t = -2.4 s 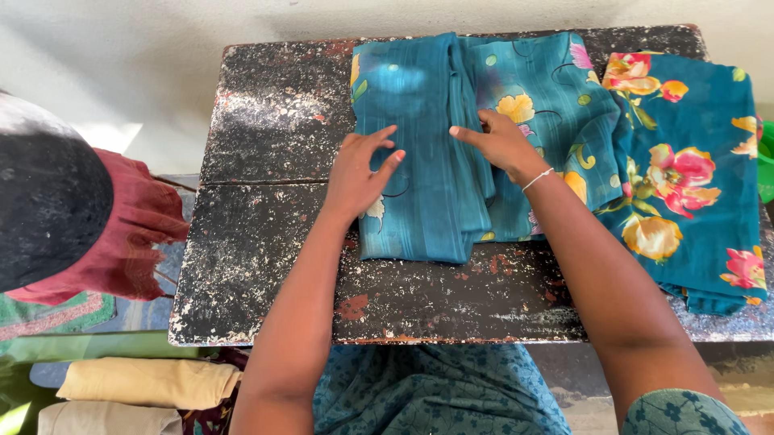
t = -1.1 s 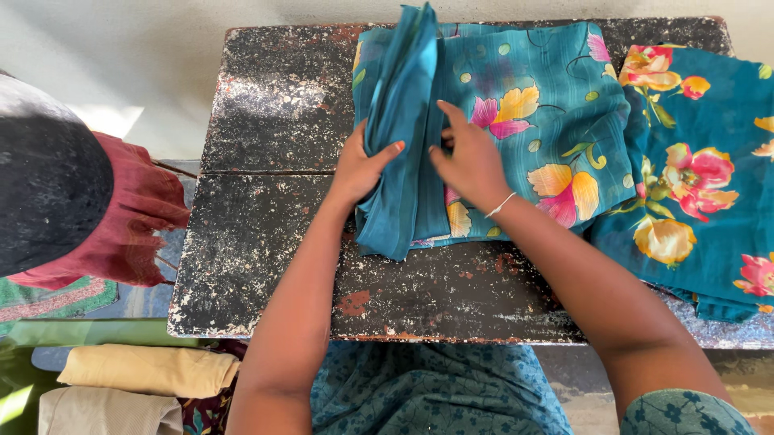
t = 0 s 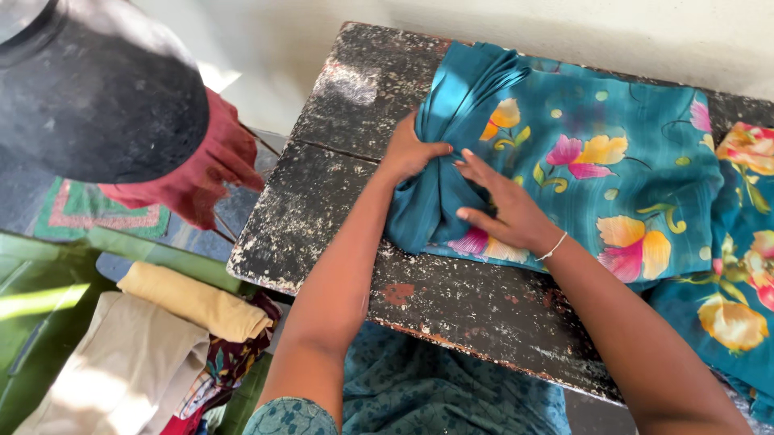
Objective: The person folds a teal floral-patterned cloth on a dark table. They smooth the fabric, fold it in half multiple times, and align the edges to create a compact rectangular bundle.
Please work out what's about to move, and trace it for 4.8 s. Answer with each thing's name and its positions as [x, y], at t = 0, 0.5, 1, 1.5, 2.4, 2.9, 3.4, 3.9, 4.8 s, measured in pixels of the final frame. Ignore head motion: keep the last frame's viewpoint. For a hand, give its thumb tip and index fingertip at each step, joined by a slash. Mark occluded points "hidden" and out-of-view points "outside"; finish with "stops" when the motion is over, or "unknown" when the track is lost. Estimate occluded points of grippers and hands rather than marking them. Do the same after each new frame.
teal striped cloth with pink and yellow flowers: [550, 163] [513, 152] [506, 149] [518, 164] [576, 187] [568, 178] [563, 178] [554, 166] [538, 174]
left hand: [447, 149]/[435, 116] [330, 98]/[320, 97] [348, 128]/[344, 95] [471, 175]/[471, 137] [475, 177]/[476, 139] [472, 173]/[471, 135] [470, 180]/[466, 135] [412, 117]/[410, 107] [400, 110]/[402, 102]
right hand: [459, 215]/[466, 148] [472, 182]/[472, 146] [497, 182]/[502, 145] [696, 185]/[715, 189] outside [512, 183]/[534, 142] [466, 117]/[495, 93] [445, 113]/[464, 74] [435, 195]/[446, 151]

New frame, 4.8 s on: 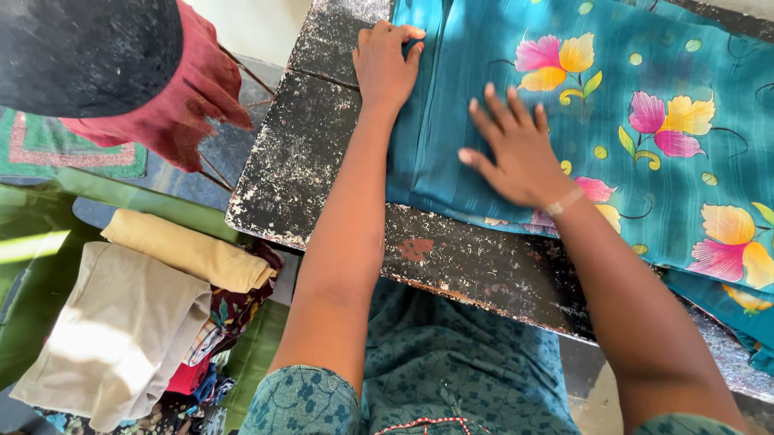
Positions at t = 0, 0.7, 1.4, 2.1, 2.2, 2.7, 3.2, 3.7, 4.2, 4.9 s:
teal striped cloth with pink and yellow flowers: [580, 133] [596, 129] [623, 137] [628, 121] [621, 116] [608, 104] [607, 103] [643, 125] [611, 132] [649, 138]
left hand: [417, 46]/[419, 36] [405, 35]/[405, 21] [473, 54]/[468, 97] [457, 6]/outside outside outside outside outside [479, 92]/[483, 43] [461, 120]/[438, 121]
right hand: [458, 156]/[473, 101] [467, 164]/[474, 155] [482, 187]/[479, 156] [462, 180]/[456, 146] [463, 175]/[455, 141] [463, 163]/[458, 133] [444, 181]/[440, 152] [453, 201]/[447, 171] [512, 162]/[534, 114] [511, 159]/[530, 113]

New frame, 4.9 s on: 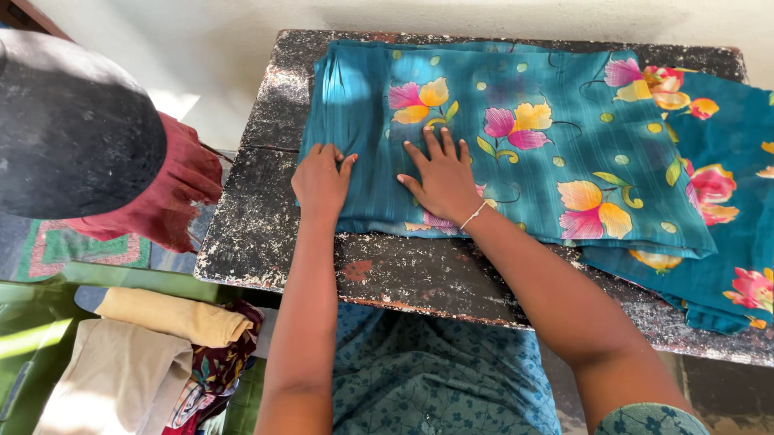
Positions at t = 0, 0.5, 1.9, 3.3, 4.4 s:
left hand: [353, 155]/[337, 159] [327, 161]/[319, 142] [381, 124]/[365, 96] [410, 118]/[393, 87] [400, 115]/[389, 91]
right hand: [400, 178]/[409, 142] [399, 180]/[406, 144] [403, 173]/[414, 136] [535, 93]/[552, 67] [709, 157]/[738, 152]

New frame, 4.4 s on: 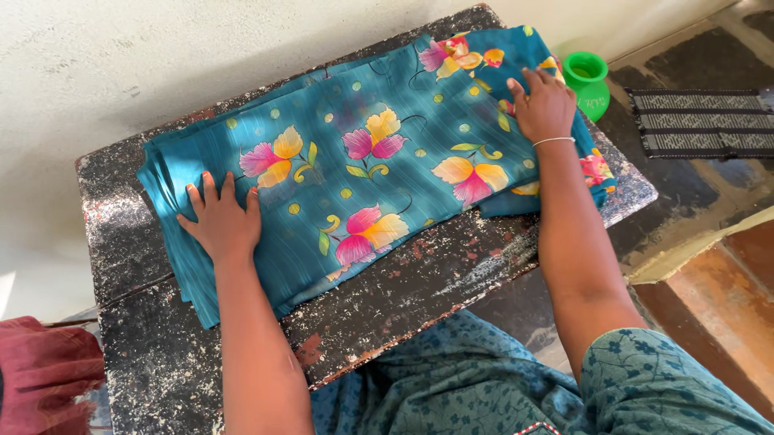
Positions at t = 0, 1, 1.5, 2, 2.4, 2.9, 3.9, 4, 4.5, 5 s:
teal striped cloth with pink and yellow flowers: [351, 169] [368, 165] [364, 157] [366, 157] [368, 158] [395, 149] [393, 148] [389, 149] [361, 162] [360, 167]
left hand: [253, 191]/[228, 175] [229, 216]/[164, 220] [230, 228]/[178, 247] [243, 241]/[196, 227] [237, 218]/[212, 195] [330, 219]/[293, 159] [291, 203]/[286, 161] [250, 202]/[239, 160] [235, 303]/[190, 282] [264, 291]/[229, 264]
right hand: [509, 84]/[523, 69] [448, 119]/[457, 92] [446, 117]/[455, 91] [445, 120]/[454, 89] [446, 127]/[453, 92] [447, 131]/[454, 96] [447, 129]/[453, 94] [447, 129]/[453, 93] [442, 129]/[447, 93] [441, 129]/[445, 92]

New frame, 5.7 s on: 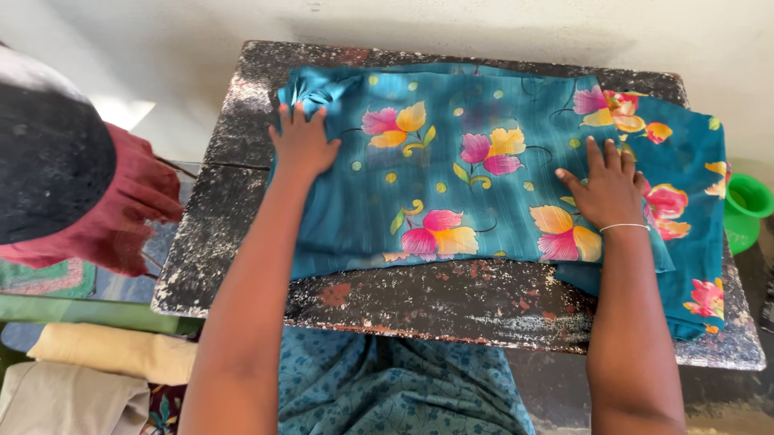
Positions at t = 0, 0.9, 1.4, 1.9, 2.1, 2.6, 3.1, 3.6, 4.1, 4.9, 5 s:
teal striped cloth with pink and yellow flowers: [472, 167] [459, 174] [471, 163] [465, 166] [458, 158] stops
left hand: [339, 146]/[320, 109] [317, 166]/[312, 145] [319, 163]/[318, 156] [332, 120]/[326, 120] [336, 116]/[321, 110] [336, 114]/[333, 109] [336, 115]/[334, 110] [328, 102]/[328, 99] [332, 109]/[330, 101] [326, 107]/[325, 94] [323, 106]/[324, 93]
right hand: [557, 173]/[592, 137] [488, 183]/[493, 152] [378, 113]/[368, 105] [366, 112]/[364, 101] [345, 114]/[349, 82] [367, 113]/[356, 106] [365, 115]/[339, 98] [371, 122]/[337, 100] [362, 111]/[336, 98] [366, 116]/[336, 108] [366, 117]/[336, 109]

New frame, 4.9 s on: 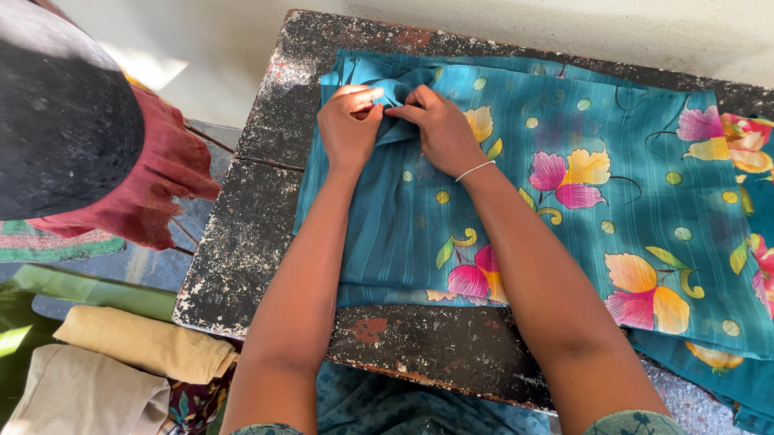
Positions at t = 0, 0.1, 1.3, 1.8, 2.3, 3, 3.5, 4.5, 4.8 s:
left hand: [377, 105]/[378, 89] [374, 104]/[377, 87] [375, 111]/[374, 82] [362, 105]/[374, 76] [359, 99]/[350, 63] [357, 120]/[357, 116] [366, 110]/[357, 108] [360, 110]/[355, 108] [348, 102]/[339, 107]
right hand: [425, 124]/[390, 111] [424, 124]/[390, 111] [413, 124]/[389, 107] [414, 121]/[395, 91] [415, 116]/[408, 82] [427, 110]/[421, 66] [420, 115]/[406, 93] [417, 120]/[403, 102] [417, 120]/[403, 103]

